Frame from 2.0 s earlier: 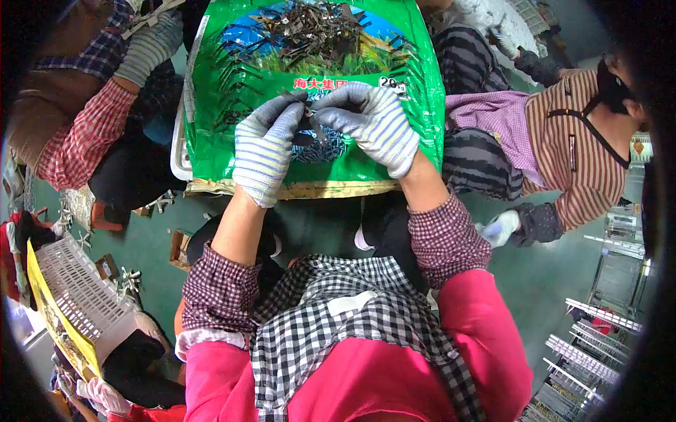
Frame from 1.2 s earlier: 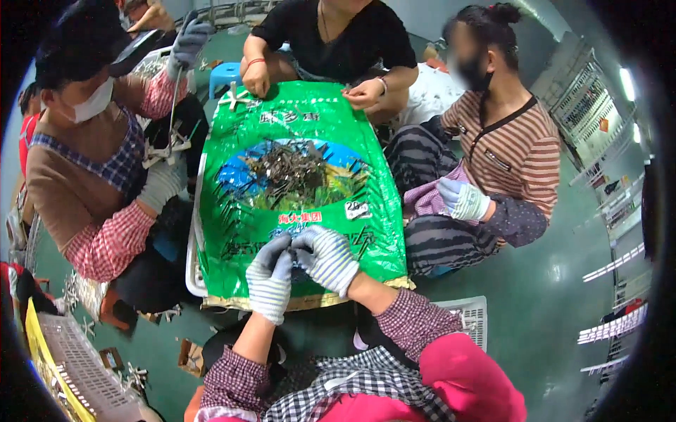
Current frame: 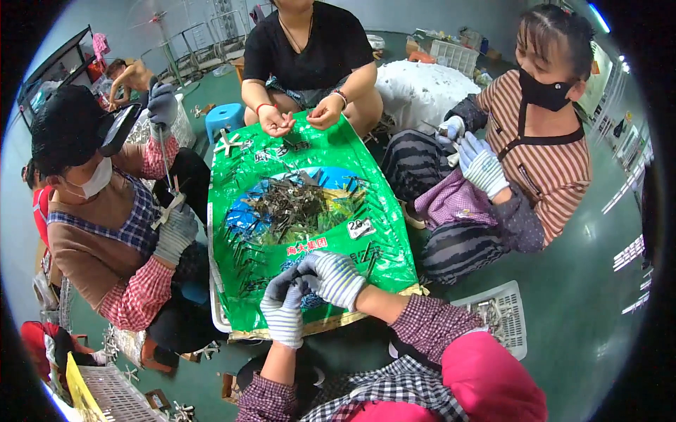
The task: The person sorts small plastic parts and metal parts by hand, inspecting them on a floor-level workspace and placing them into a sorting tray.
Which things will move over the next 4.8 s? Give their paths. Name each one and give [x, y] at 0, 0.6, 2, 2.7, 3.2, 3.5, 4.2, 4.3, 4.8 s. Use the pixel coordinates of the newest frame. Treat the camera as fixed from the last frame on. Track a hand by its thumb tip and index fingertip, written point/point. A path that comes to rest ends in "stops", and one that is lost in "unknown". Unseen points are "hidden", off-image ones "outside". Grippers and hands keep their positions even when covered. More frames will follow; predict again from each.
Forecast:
dark flat metal strip: hidden [295, 283] hidden [359, 173] hidden hidden hidden hidden hidden
dark flat metal strip: hidden hidden hidden hidden hidden hidden [279, 164] [274, 176] [297, 247]
left hand: [299, 283]/[294, 272] [292, 287]/[286, 272] [299, 283]/[294, 273] [292, 284]/[289, 273] [298, 286]/[295, 277] [302, 283]/[300, 275] [304, 280]/[303, 271] [296, 278]/[293, 267] [278, 267]/[275, 255]
right hand: [304, 278]/[304, 269] [299, 278]/[299, 272] [305, 277]/[299, 270] [363, 169]/[364, 163] [337, 171]/[337, 166] [302, 181]/[303, 176] [282, 157]/[276, 150] [286, 159]/[284, 152] [314, 233]/[310, 235]

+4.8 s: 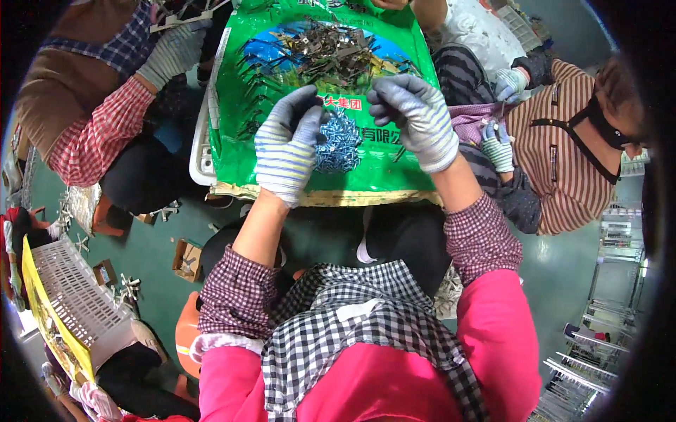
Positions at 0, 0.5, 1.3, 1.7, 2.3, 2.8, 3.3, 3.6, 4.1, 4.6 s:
dark flat metal strip: [354, 93] [338, 119] [344, 123] [333, 127] [309, 109] [302, 114] [311, 125] [323, 125] [317, 126] [326, 129]
left hand: [316, 109]/[316, 94] [332, 112]/[324, 94] [353, 129]/[332, 95] [314, 104]/[318, 94] [295, 89]/[294, 85] [288, 90]/[292, 84] [300, 100]/[302, 94] [312, 101]/[314, 94] [306, 102]/[305, 97] [316, 106]/[318, 101]
right hand: [386, 85]/[375, 86] [345, 145]/[348, 130] [359, 142]/[355, 132] [374, 62]/[377, 60] [379, 28]/[386, 27] [373, 143]/[374, 131] [365, 137]/[367, 131] [379, 141]/[376, 127] [370, 145]/[372, 135] [377, 143]/[376, 132]

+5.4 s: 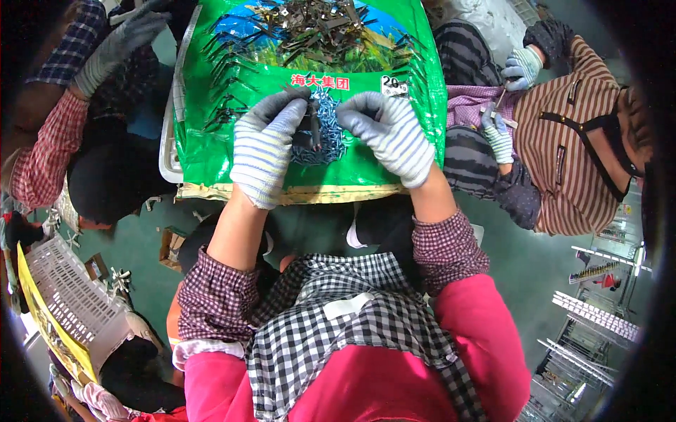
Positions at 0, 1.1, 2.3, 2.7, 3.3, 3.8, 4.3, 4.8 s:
left hand: [300, 103]/[308, 93] [316, 118]/[318, 109] [327, 123]/[325, 106] [320, 123]/[322, 108] [327, 130]/[327, 116] [322, 131]/[323, 120] [330, 132]/[330, 119] [335, 126]/[334, 114]
right hand: [340, 123]/[341, 118] [324, 120]/[326, 111] [408, 25]/[411, 21] [413, 28]/[413, 26] [420, 48]/[420, 42] [402, 34]/[399, 31] [366, 1]/[377, 5] outside

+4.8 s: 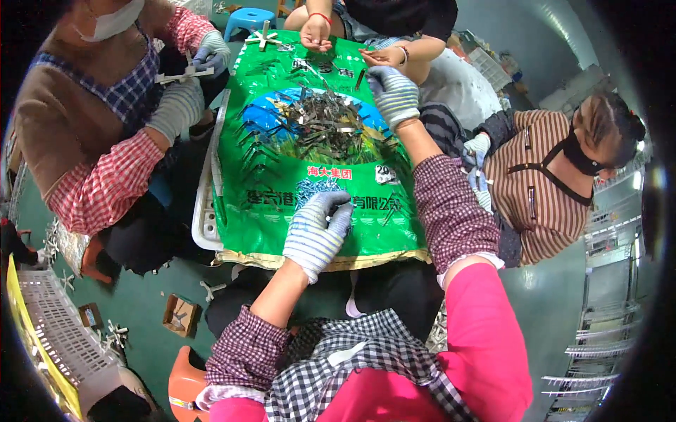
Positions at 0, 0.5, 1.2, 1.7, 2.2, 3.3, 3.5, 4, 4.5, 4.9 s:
dark flat metal strip: [359, 80] [340, 160] [327, 195] [333, 203] [328, 204] [333, 213] [335, 218] [336, 206] [337, 209] hidden
small bluish screw: hidden hidden hidden [354, 196] [332, 194] hidden hidden [340, 200] hidden hidden
left hand: [348, 208]/[346, 199] [338, 192]/[318, 162] [312, 178]/[310, 166] [327, 187]/[334, 180] [323, 186]/[328, 176] [326, 200]/[329, 189] [328, 202]/[333, 190] [329, 192]/[334, 178] [329, 202]/[331, 185] [329, 196]/[331, 176]
right hand: [369, 75]/[370, 69] [363, 143]/[356, 145] [358, 208]/[358, 201] [362, 201]/[361, 195] [350, 204]/[346, 196] [347, 213]/[342, 204] [353, 212]/[350, 203] [347, 205]/[343, 196] [337, 201]/[338, 195] [331, 194]/[330, 188]

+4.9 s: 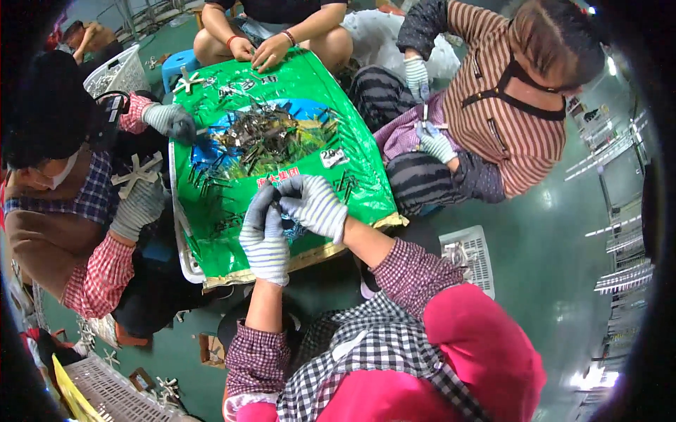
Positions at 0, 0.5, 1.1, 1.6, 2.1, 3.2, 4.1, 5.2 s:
dark flat metal strip: hidden hidden hidden hidden hidden [260, 201] [271, 219] hidden
left hand: [274, 208]/[270, 189] [280, 206]/[280, 190] [276, 216]/[264, 197] [285, 213]/[279, 199] [288, 214]/[287, 203] [243, 198]/[246, 190] [256, 207]/[257, 188] [275, 219]/[276, 195]
right hand: [279, 204]/[277, 198] [289, 200]/[289, 182] [309, 120]/[312, 115] [319, 101]/[323, 95] [278, 106]/[280, 102] [304, 187]/[300, 181] [273, 211]/[272, 203] [286, 216]/[287, 209]

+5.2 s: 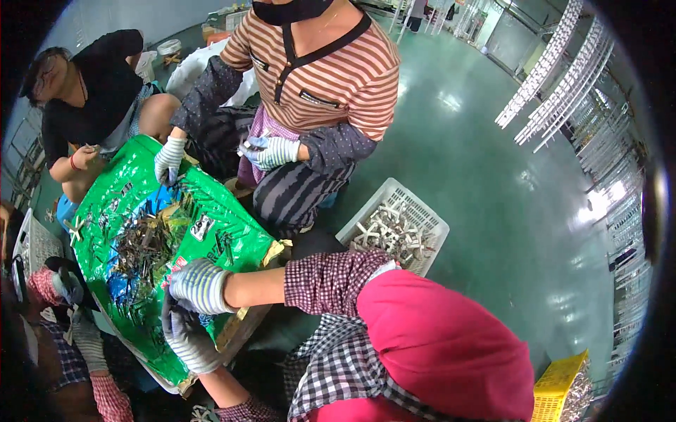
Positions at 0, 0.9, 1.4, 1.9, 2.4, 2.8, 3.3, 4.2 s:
dark flat metal strip: hidden hidden hidden hidden [160, 293] [166, 297] [166, 298] [168, 305]
small bluish screw: hidden hidden hidden hidden hidden hidden [177, 263] [157, 302]
left hand: [170, 312]/[167, 290] [164, 308]/[158, 296] [164, 306]/[163, 295] [165, 303]/[161, 293] [148, 306]/[142, 298] [153, 303]/[150, 300] stops
right hand: [184, 301]/[183, 294] [177, 168]/[177, 161] [177, 174]/[177, 168] [159, 184]/[163, 179] [161, 279]/[163, 275] [190, 261]/[185, 259] [181, 264]/[178, 260] [161, 301]/[150, 293]

